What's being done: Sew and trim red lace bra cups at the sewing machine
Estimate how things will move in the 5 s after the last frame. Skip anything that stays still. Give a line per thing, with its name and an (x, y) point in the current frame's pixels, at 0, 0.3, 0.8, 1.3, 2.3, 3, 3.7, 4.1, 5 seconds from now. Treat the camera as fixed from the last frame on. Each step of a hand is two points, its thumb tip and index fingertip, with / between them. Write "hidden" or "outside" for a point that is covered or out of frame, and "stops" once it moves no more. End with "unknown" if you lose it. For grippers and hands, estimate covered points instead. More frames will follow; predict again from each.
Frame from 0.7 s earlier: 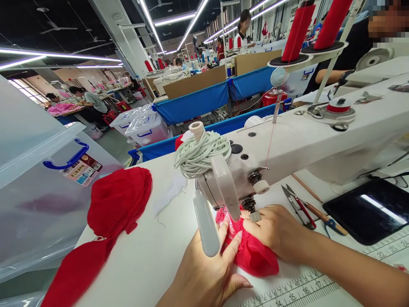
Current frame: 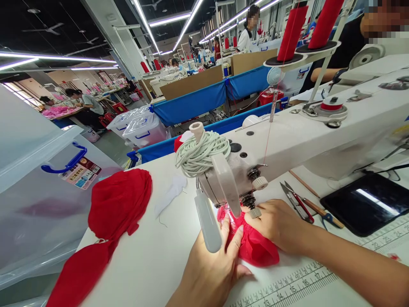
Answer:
left hand: (253, 270)/(237, 227) (254, 273)/(239, 228) (252, 273)/(240, 230) (261, 282)/(239, 228) (253, 271)/(237, 227) stops

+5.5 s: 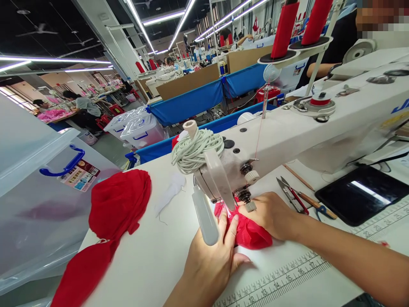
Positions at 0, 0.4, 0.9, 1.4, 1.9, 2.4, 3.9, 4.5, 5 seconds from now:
red lace bra cup: (245, 228) (244, 228) (244, 224) (244, 222) (240, 218) (236, 212) (242, 218) (239, 212) (241, 223)
left hand: (248, 255)/(234, 218) (246, 254)/(235, 216) (234, 231)/(233, 214) (229, 226)/(236, 226) (239, 231)/(235, 226) (232, 208)/(230, 217) (241, 234)/(234, 231) (237, 220)/(224, 225) (241, 248)/(233, 233)
right hand: (248, 211)/(254, 221) (250, 210)/(255, 220) (242, 215)/(247, 224) (247, 221)/(250, 224) (246, 207)/(248, 210) (248, 228)/(262, 227) (270, 216)/(254, 199) (250, 214)/(243, 219) (244, 217)/(241, 218)

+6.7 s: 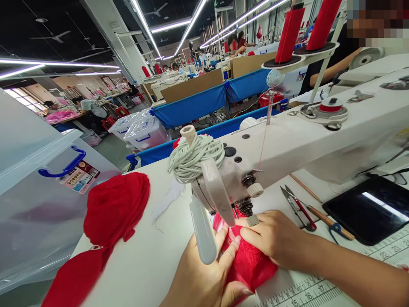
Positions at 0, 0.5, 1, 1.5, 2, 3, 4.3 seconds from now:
red lace bra cup: (247, 257) (247, 255) (250, 254) (250, 254) (252, 252) (250, 254) (238, 227)
left hand: (251, 293)/(234, 239) (254, 287)/(236, 238) (249, 284)/(237, 238) (247, 279)/(236, 237) (247, 283)/(240, 237) (248, 287)/(239, 238) (233, 232)/(232, 249)
right hand: (252, 233)/(255, 245) (250, 229)/(254, 242) (253, 227)/(254, 241) (252, 226)/(254, 243) (257, 227)/(257, 243) (255, 227)/(258, 243) (252, 222)/(254, 230)

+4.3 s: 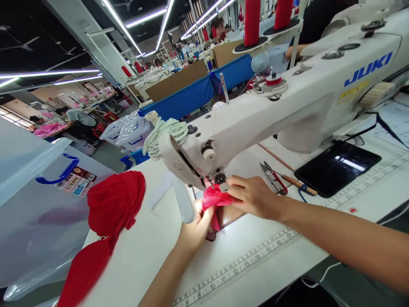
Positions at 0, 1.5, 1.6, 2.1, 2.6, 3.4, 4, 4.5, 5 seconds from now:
red lace bra cup: (219, 200) (228, 219) stops
left hand: (214, 204)/(214, 217) (228, 238)/(220, 213) (228, 242)/(220, 213) (237, 248)/(223, 210) (237, 256)/(222, 213) (240, 252)/(223, 212) (241, 257)/(222, 213) (240, 254)/(222, 210) (239, 251)/(222, 211)
right hand: (230, 193)/(233, 200) (232, 198)/(238, 210) (231, 199)/(237, 212) (233, 198)/(239, 209) (233, 199)/(238, 209) (235, 197)/(240, 208) (236, 196)/(240, 208) (238, 196)/(240, 205) (238, 195)/(239, 204)

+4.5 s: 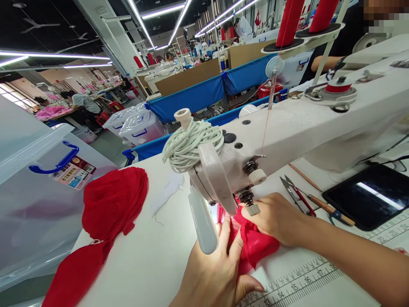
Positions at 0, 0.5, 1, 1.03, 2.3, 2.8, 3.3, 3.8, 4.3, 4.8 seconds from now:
red lace bra cup: (249, 240) (248, 239) (247, 236) (248, 236) (246, 234) (249, 239) (251, 294) (231, 282) (239, 276) (239, 267)
left hand: (262, 290)/(238, 229) (259, 285)/(238, 229) (261, 286)/(236, 234) (261, 286)/(236, 234) (265, 284)/(237, 236) (264, 283)/(238, 241) (230, 267)/(229, 286) (190, 261)/(199, 260) (221, 260)/(227, 242) (218, 253)/(221, 236)
right hand: (258, 214)/(261, 226) (257, 213)/(258, 223) (247, 195)/(258, 205) (245, 193)/(257, 204) (248, 191)/(253, 205) (257, 221)/(241, 224) outside/(279, 302) (263, 270)/outside (244, 261)/(249, 255) (245, 246)/(251, 248)

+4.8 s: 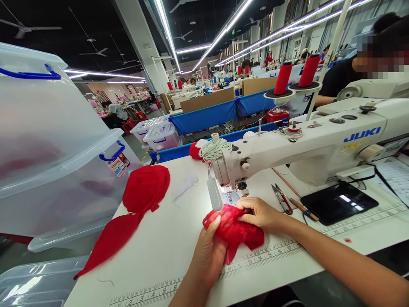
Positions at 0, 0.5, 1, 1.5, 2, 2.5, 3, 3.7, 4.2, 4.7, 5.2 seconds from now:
left hand: (221, 215)/(224, 208) (213, 215)/(215, 207) (220, 212)/(222, 204) (223, 212)/(222, 203) (220, 212)/(220, 204) (223, 213)/(221, 203) (221, 213)/(218, 204) (221, 213)/(217, 202) (218, 211)/(219, 208) (217, 211)/(216, 205) (209, 209)/(212, 208)
right hand: (238, 218)/(242, 221) (241, 212)/(241, 209) (237, 216)/(239, 220) (236, 215)/(242, 217) (240, 218)/(244, 219) (235, 214)/(239, 214) (239, 216)/(243, 215) (232, 218)/(238, 211) (239, 216)/(243, 215) stops

